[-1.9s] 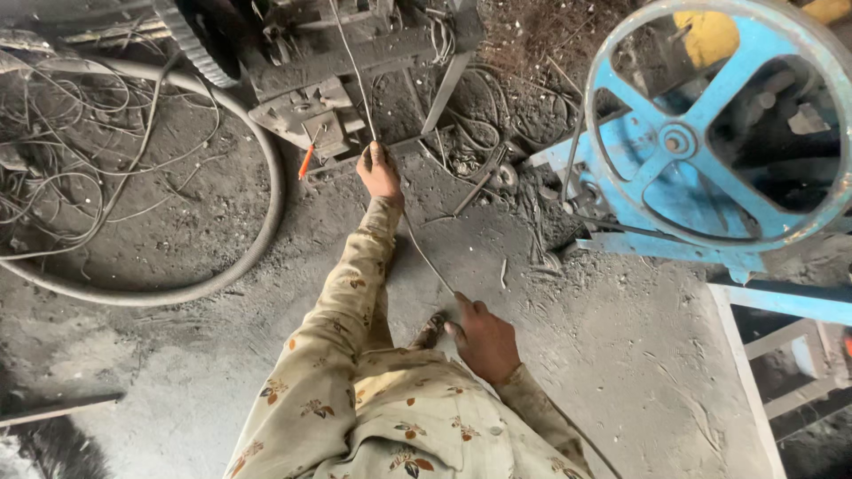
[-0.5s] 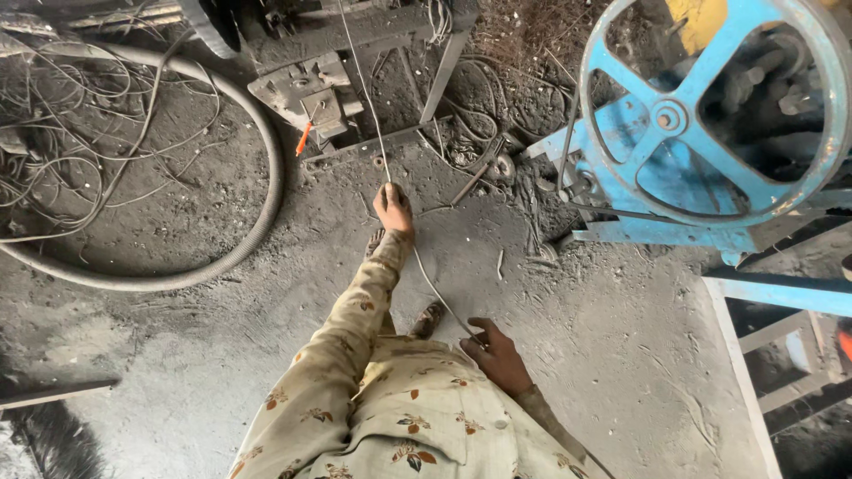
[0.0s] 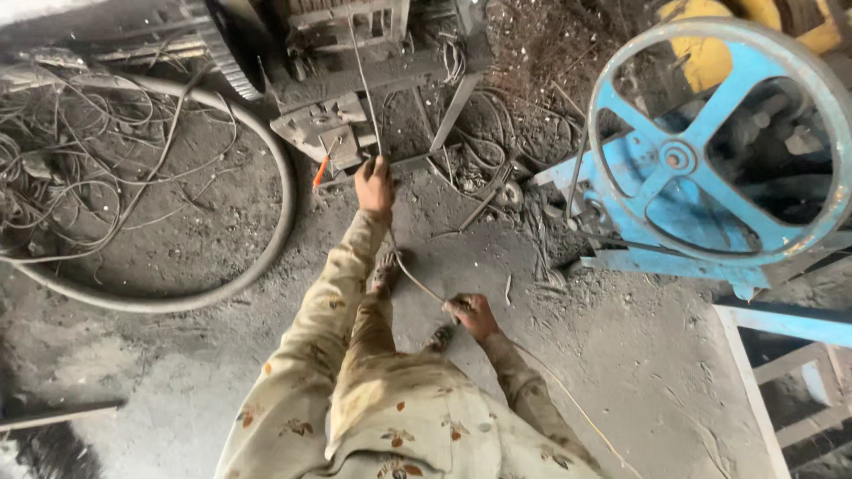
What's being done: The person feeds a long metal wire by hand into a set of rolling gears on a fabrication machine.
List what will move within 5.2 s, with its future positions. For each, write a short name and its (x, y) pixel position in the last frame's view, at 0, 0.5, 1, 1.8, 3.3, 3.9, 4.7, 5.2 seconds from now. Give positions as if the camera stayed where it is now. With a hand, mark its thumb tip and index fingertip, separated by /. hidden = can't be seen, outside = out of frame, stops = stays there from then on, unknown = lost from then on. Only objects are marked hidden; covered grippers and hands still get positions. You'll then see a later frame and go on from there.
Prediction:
long thin metal wire: (398, 259) (400, 271) (410, 292) (422, 300) (406, 332) (426, 276) (404, 276) (412, 295)
left hand: (377, 151)/(385, 157) (387, 179)/(394, 191) (396, 197)/(403, 210) (406, 225)/(412, 237) (387, 249)/(392, 252) (393, 193)/(402, 206) (378, 180)/(388, 192) (385, 217)/(395, 233)
right hand: (447, 303)/(446, 309) (449, 322)/(454, 332) (443, 330)/(442, 337) (438, 347)/(446, 362) (464, 381)/(469, 381) (475, 367)/(480, 348) (466, 351)/(465, 337) (471, 378)/(468, 365)

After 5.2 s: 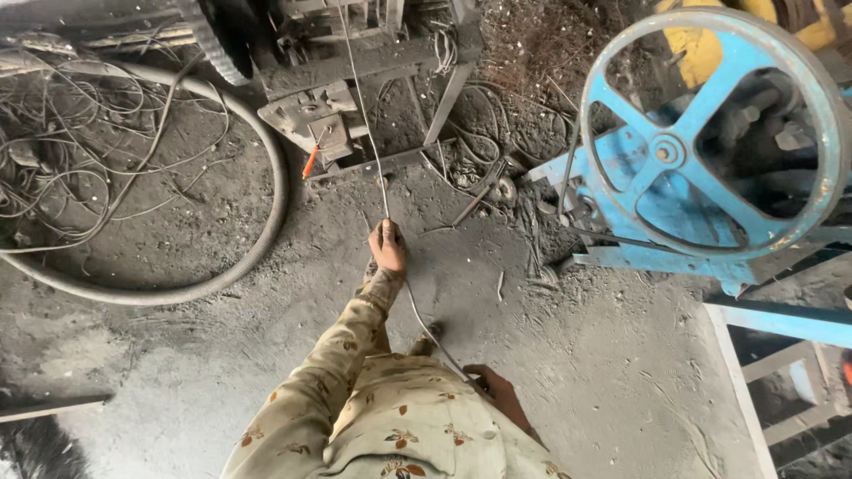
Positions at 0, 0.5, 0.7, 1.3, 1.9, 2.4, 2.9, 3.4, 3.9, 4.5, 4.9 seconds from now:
long thin metal wire: (411, 299) (418, 332) (400, 287) (413, 319) (401, 264) (398, 261) (404, 282) (381, 231) (401, 268) (396, 193) (393, 217)
left hand: (387, 221)/(395, 237) (404, 257)/(411, 273) (388, 195)/(393, 210) (405, 239)/(411, 253) (388, 168)/(396, 178) (385, 163)/(391, 173) (394, 196)/(400, 204) (372, 140)/(378, 149) (386, 180)/(400, 187) (373, 91)/(378, 103) (375, 113)/(379, 125)
right hand: (469, 383)/(466, 370) (475, 396)/(483, 401) (438, 334)/(437, 339) (435, 359)/(438, 366) (427, 309)/(432, 315) (425, 303)/(431, 312) (432, 325)/(436, 331) (415, 280)/(421, 293) (434, 303)/(442, 316) (429, 236)/(433, 248) (430, 259)/(437, 273)

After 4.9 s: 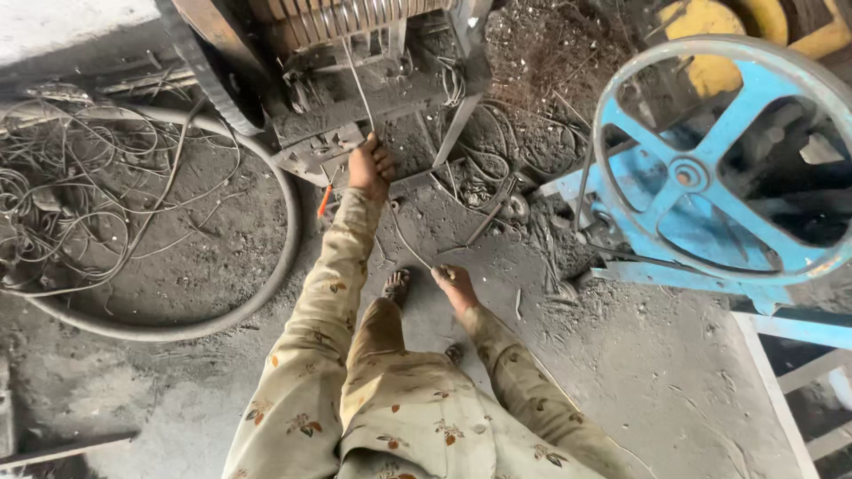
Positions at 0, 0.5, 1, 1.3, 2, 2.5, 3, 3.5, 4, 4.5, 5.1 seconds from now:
long thin metal wire: (397, 229) (395, 242) (399, 235) (402, 237) (417, 217) (406, 230) (398, 218) (410, 236) (410, 256) (394, 218) (390, 240)
left hand: (373, 129)/(378, 140) (368, 137)/(376, 146) (352, 116)/(360, 129) (362, 140)/(371, 148) (379, 104)/(385, 112) (381, 127)/(386, 137) (377, 119)/(378, 127) (388, 120)/(391, 129) (391, 166)/(397, 173) (368, 108)/(378, 119) (367, 134)/(374, 138)
right hand: (436, 268)/(444, 282) (435, 282)/(446, 290) (438, 291)/(442, 271) (442, 309)/(447, 282) (457, 253)/(455, 256) (435, 270)/(438, 279) (426, 268)/(424, 271) (418, 271)/(418, 287) (429, 305)/(439, 320) (432, 253)/(446, 260) (429, 276)/(445, 292)

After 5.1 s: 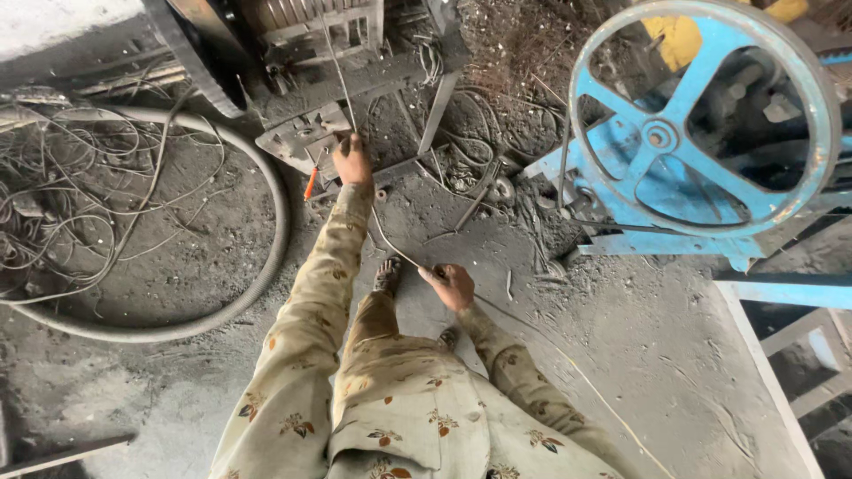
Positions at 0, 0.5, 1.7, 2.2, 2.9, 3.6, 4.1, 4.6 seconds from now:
long thin metal wire: (382, 236) (386, 231) (382, 235) (402, 253) (382, 256) (403, 296) (397, 262) (410, 303)
left hand: (354, 132)/(362, 136) (347, 115)/(357, 121) (353, 119)/(358, 133) (378, 158)/(381, 168) (355, 149)/(357, 151) (376, 207)/(384, 215) (374, 171)/(378, 181) (385, 212)/(393, 219)
right hand: (423, 270)/(440, 286) (428, 273)/(435, 267) (416, 271)/(417, 282) (434, 292)/(442, 307) (434, 297)/(439, 300) (460, 343)/(462, 340) (422, 319)/(429, 332) (444, 342)/(444, 354)

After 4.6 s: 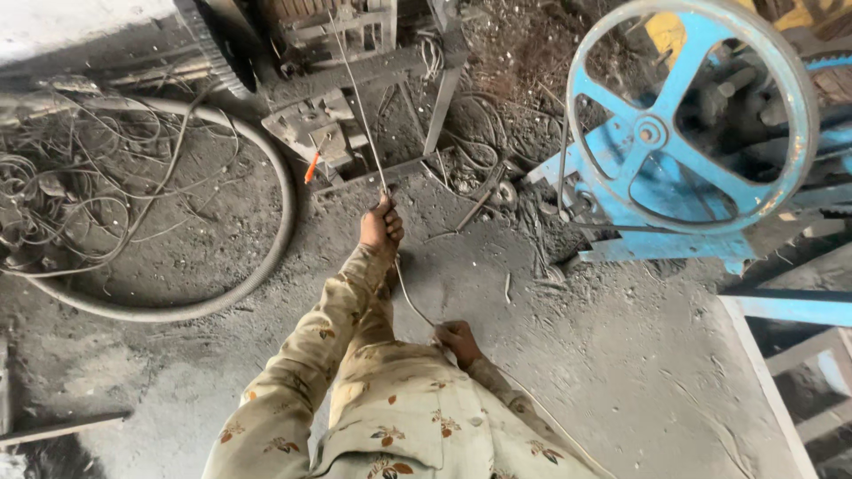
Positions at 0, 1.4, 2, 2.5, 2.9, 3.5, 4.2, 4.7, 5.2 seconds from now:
long thin metal wire: (402, 286) (403, 303) (380, 298) (391, 314) (390, 298) (403, 309) (383, 297) (389, 324) (395, 329)
left hand: (383, 195)/(390, 202) (380, 223)/(388, 237) (366, 200)/(373, 209) (376, 230)/(381, 244) (372, 205)/(378, 215) (383, 226)/(391, 233) (365, 203)/(372, 217) (373, 242)/(380, 256) (375, 244)/(381, 259)
right hand: (434, 327)/(433, 339) (456, 363)/(457, 358) (425, 336)/(424, 337) (438, 362)/(437, 362) (409, 332)/(421, 345) (421, 346)/(429, 363) (422, 338)/(427, 344) (431, 374)/(433, 376) (448, 385)/(446, 377)

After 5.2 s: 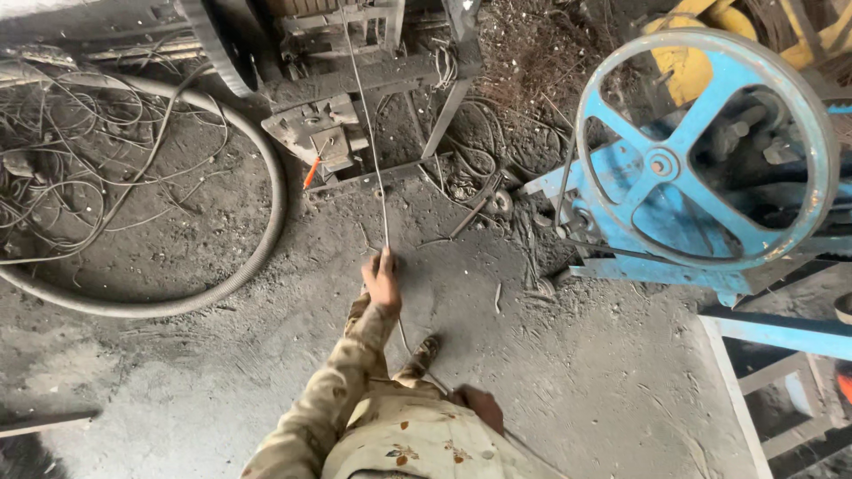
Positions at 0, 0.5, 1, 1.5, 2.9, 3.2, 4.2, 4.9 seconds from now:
long thin metal wire: (402, 335) (415, 299) (418, 349) (411, 298) (401, 322) (401, 324) (394, 257) (383, 221)
left hand: (386, 249)/(392, 263) (390, 212)/(399, 227) (401, 271)/(409, 290) (389, 204)/(397, 221) (390, 226)/(395, 246) (392, 239)/(397, 258) (382, 158)/(389, 168) (369, 108)/(375, 121)
right hand: (452, 393)/(449, 384) (464, 374)/(461, 363) (481, 421)/(475, 411) (458, 363)/(456, 351) (427, 360)/(430, 374) (427, 366)/(434, 379) (417, 303)/(425, 320) (420, 267)/(431, 287)

